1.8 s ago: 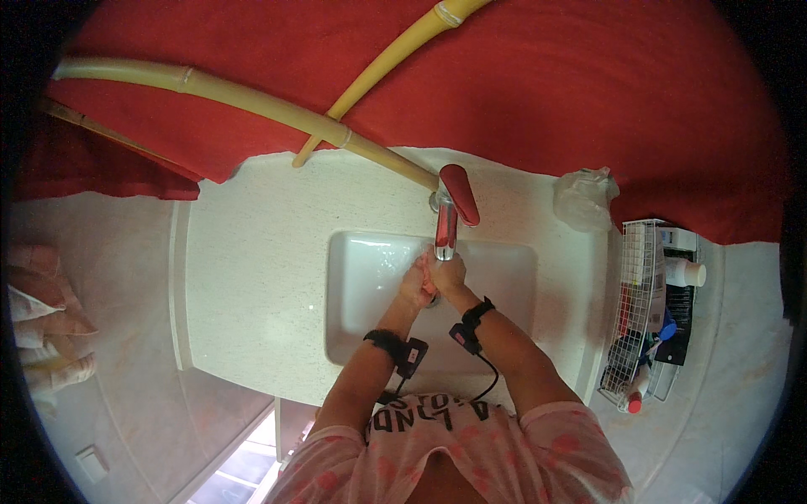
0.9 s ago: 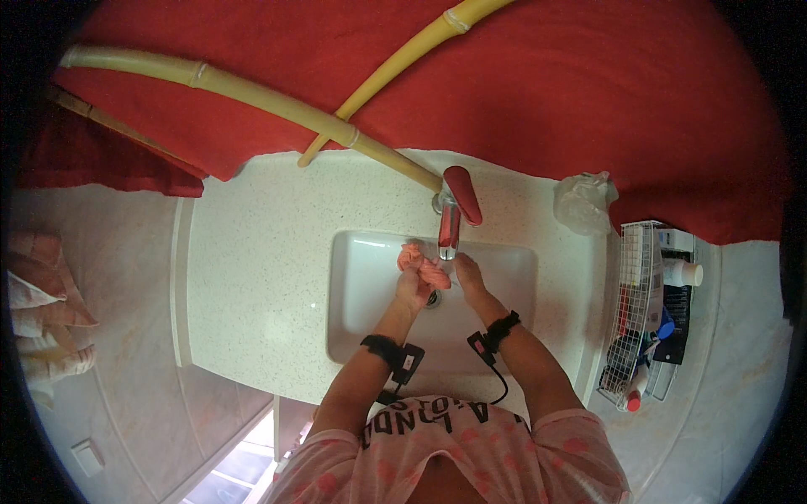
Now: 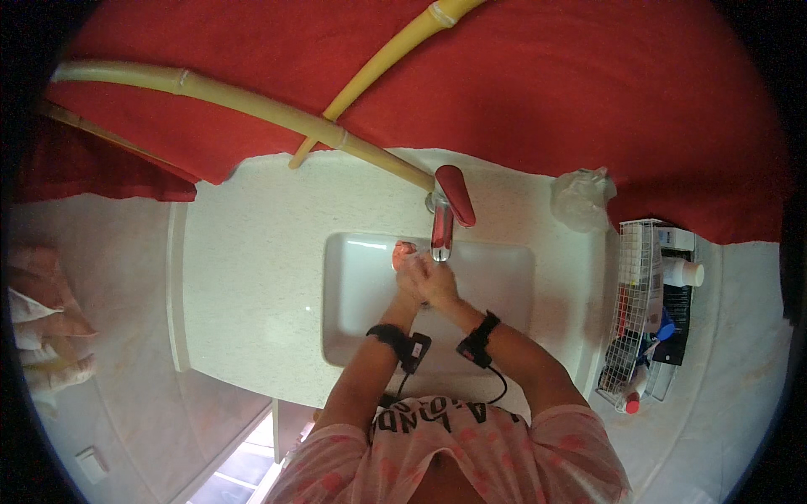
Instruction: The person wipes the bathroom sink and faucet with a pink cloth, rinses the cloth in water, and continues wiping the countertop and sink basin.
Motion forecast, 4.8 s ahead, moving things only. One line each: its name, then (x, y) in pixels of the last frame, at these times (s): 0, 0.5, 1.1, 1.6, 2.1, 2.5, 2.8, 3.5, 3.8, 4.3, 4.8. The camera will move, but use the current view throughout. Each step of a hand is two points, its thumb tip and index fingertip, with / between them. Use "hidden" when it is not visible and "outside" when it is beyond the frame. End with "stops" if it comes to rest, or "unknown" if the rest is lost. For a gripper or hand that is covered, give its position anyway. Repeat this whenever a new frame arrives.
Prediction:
pink cloth: (405, 257) (406, 258) (424, 267) (417, 261) (400, 261) (406, 256) (422, 258) (431, 267) stops
left hand: (408, 249)/(422, 245) (412, 250)/(423, 250) (418, 253)/(423, 248) (418, 255)/(413, 248) (416, 259)/(422, 260) (421, 254)/(433, 252) (421, 255)/(434, 254) (414, 245)/(425, 242) (404, 245)/(419, 245) (427, 253)/(437, 254) (409, 249)/(416, 249)
right hand: (413, 263)/(424, 259) (411, 266)/(421, 267) (453, 249)/(454, 255) (430, 267)/(428, 263) (410, 270)/(417, 260) (409, 270)/(416, 258) (422, 264)/(433, 257) (445, 255)/(456, 251) (457, 248)/(446, 256) (427, 259)/(434, 261) (445, 252)/(451, 249)

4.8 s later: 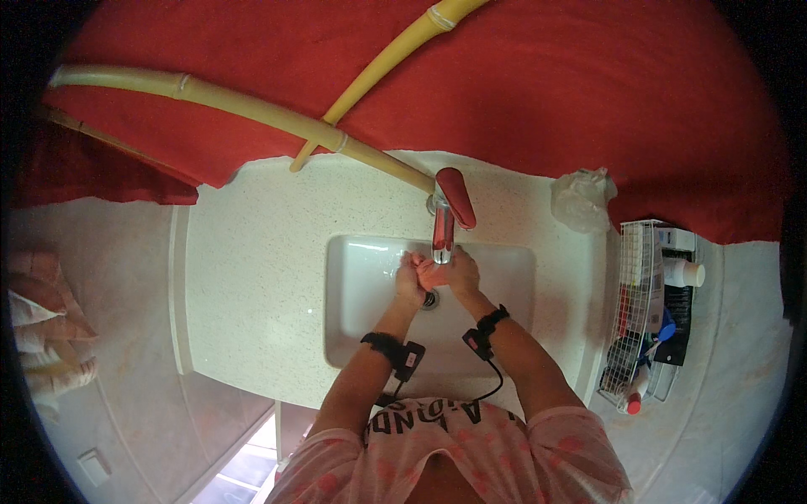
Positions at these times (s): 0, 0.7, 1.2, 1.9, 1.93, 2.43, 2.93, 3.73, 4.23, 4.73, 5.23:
pink cloth: (429, 273) (431, 278) (429, 272) (423, 287) (418, 290) (424, 271) (416, 272) (413, 274) (414, 286) (411, 291) (407, 283)
left hand: (410, 254)/(417, 254) (422, 274)/(422, 258) (416, 268)/(416, 257) (421, 262)/(434, 264) (413, 265)/(425, 267) (415, 257)/(428, 263) (416, 256)/(428, 261) (432, 273)/(426, 270) (407, 262)/(418, 258) (407, 256)/(423, 259) (420, 267)/(423, 264)
right hand: (445, 257)/(451, 253) (431, 274)/(428, 274) (429, 276)/(435, 274) (419, 267)/(425, 269) (414, 262)/(421, 271) (429, 274)/(431, 275) (410, 271)/(420, 269) (406, 275)/(412, 267) (410, 260)/(419, 267) (410, 288)/(405, 286) (405, 274)/(416, 264)

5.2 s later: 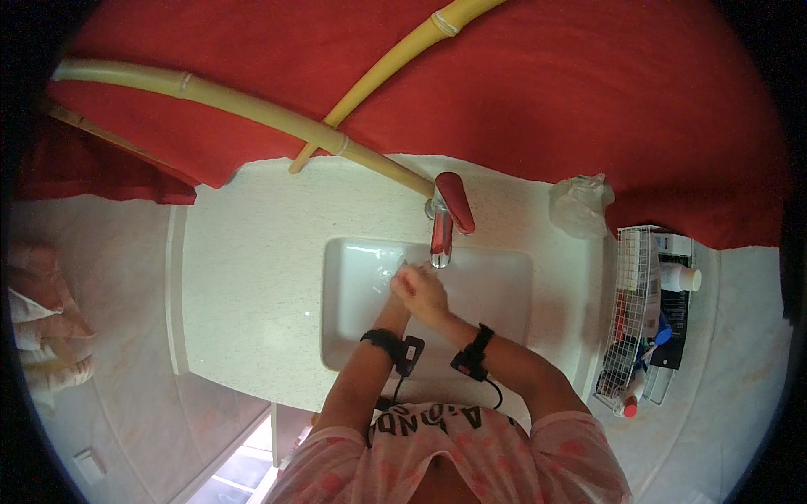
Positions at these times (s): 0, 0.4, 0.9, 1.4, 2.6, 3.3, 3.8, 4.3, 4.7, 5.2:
pink cloth: (407, 283) (405, 281) (414, 285) (423, 288) (430, 275) (432, 283) (426, 283) (419, 274) (432, 275) (434, 274)
left hand: (421, 268)/(424, 265) (434, 277)/(433, 268) (409, 263)/(422, 261) (420, 263)/(431, 261) (430, 265)/(436, 258) (428, 268)/(435, 261) (421, 260)/(432, 263) stops
right hand: (405, 275)/(416, 265) (399, 280)/(413, 273) (393, 281)/(405, 270) (415, 263)/(427, 260) (449, 267)/(442, 269) (437, 282)/(428, 270) (423, 261)/(434, 257) (415, 266)/(425, 264) (436, 260)/(440, 259) (441, 278)/(431, 266)

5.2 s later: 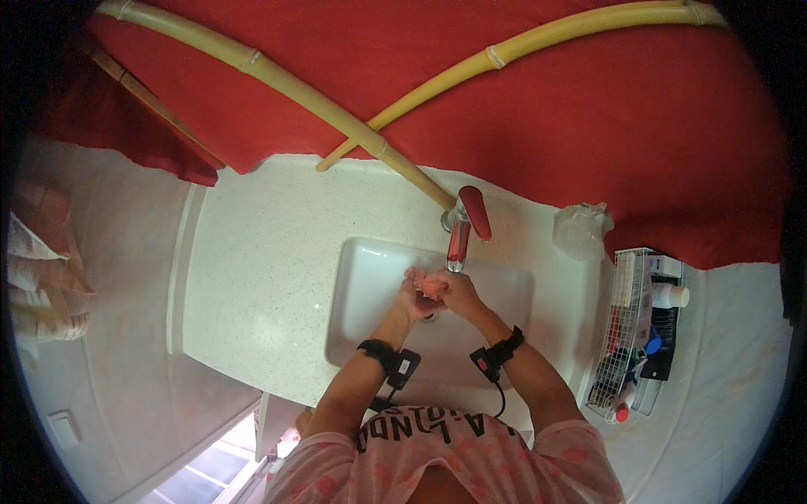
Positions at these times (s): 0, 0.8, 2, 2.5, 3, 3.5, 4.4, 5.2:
pink cloth: (431, 285) (431, 292) (436, 284) (436, 288) (436, 322) (433, 307) (426, 332) (425, 360)
left hand: (419, 276)/(432, 278) (437, 279)/(440, 277) (440, 266)/(449, 274) (440, 269)/(445, 272) (441, 296)/(449, 300) (446, 336)/(437, 335) (437, 349)/(436, 347) (424, 349)/(439, 365)
right hand: (438, 288)/(429, 276) (437, 277)/(435, 275) (458, 260)/(458, 283) (474, 250)/(477, 273) (447, 290)/(441, 277) (425, 303)/(428, 285) (413, 319)/(419, 309) (453, 303)/(407, 311)

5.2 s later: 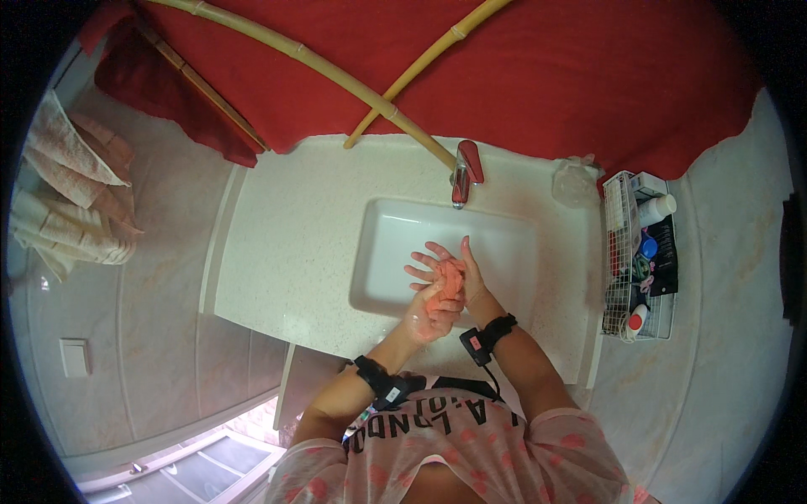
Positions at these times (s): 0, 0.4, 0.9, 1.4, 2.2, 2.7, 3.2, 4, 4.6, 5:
pink cloth: (446, 285) (450, 279) (444, 280) (454, 274) (469, 265) (409, 255) (322, 266) (278, 302) (286, 279) (274, 287)
left hand: (445, 274)/(458, 290) (452, 277)/(458, 279) (459, 292)/(454, 295) (457, 284)/(440, 284) (465, 291)/(455, 269) (405, 273)/(396, 252) (318, 268)/(314, 260) (248, 274)/(258, 259) (235, 293)/(243, 290) (218, 295)/(224, 297)
right hand: (469, 236)/(431, 246) (447, 236)/(441, 248) (432, 239)/(429, 257) (427, 246)/(431, 258) (460, 264)/(468, 248) (414, 259)/(414, 239) (350, 270)/(349, 240) (314, 251)/(331, 259) (310, 234)/(314, 239) (290, 219)/(296, 219)

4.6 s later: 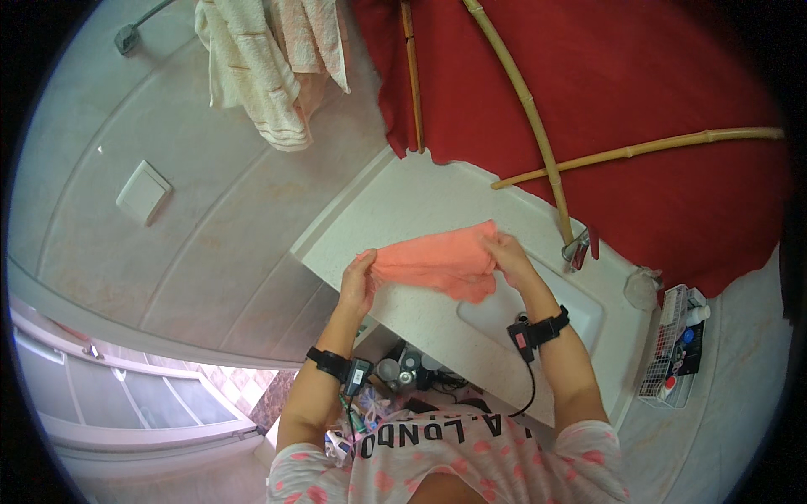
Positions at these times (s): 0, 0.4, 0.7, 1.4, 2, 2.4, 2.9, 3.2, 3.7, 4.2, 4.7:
pink cloth: (438, 261) (416, 263) (403, 245) (397, 304) (347, 267) (352, 246) (356, 248) (354, 259) (320, 239) (325, 236) (335, 223)
left hand: (373, 249)/(380, 251) (349, 242)/(352, 247) (345, 269)/(350, 274) (392, 317)/(381, 293) (346, 282)/(332, 265) (352, 255)/(342, 238) (357, 252)/(346, 237) (353, 262)/(340, 249) (325, 252)/(320, 238) (321, 258)/(319, 239) (317, 259)/(311, 242)
right hand: (482, 235)/(479, 241) (463, 215)/(464, 218) (459, 234)/(459, 235) (403, 315)/(400, 291) (347, 276)/(341, 256) (352, 246)/(346, 228) (359, 248)/(357, 230) (356, 256)/(355, 236) (329, 239)/(325, 227) (321, 240)/(321, 222) (318, 228)/(332, 210)

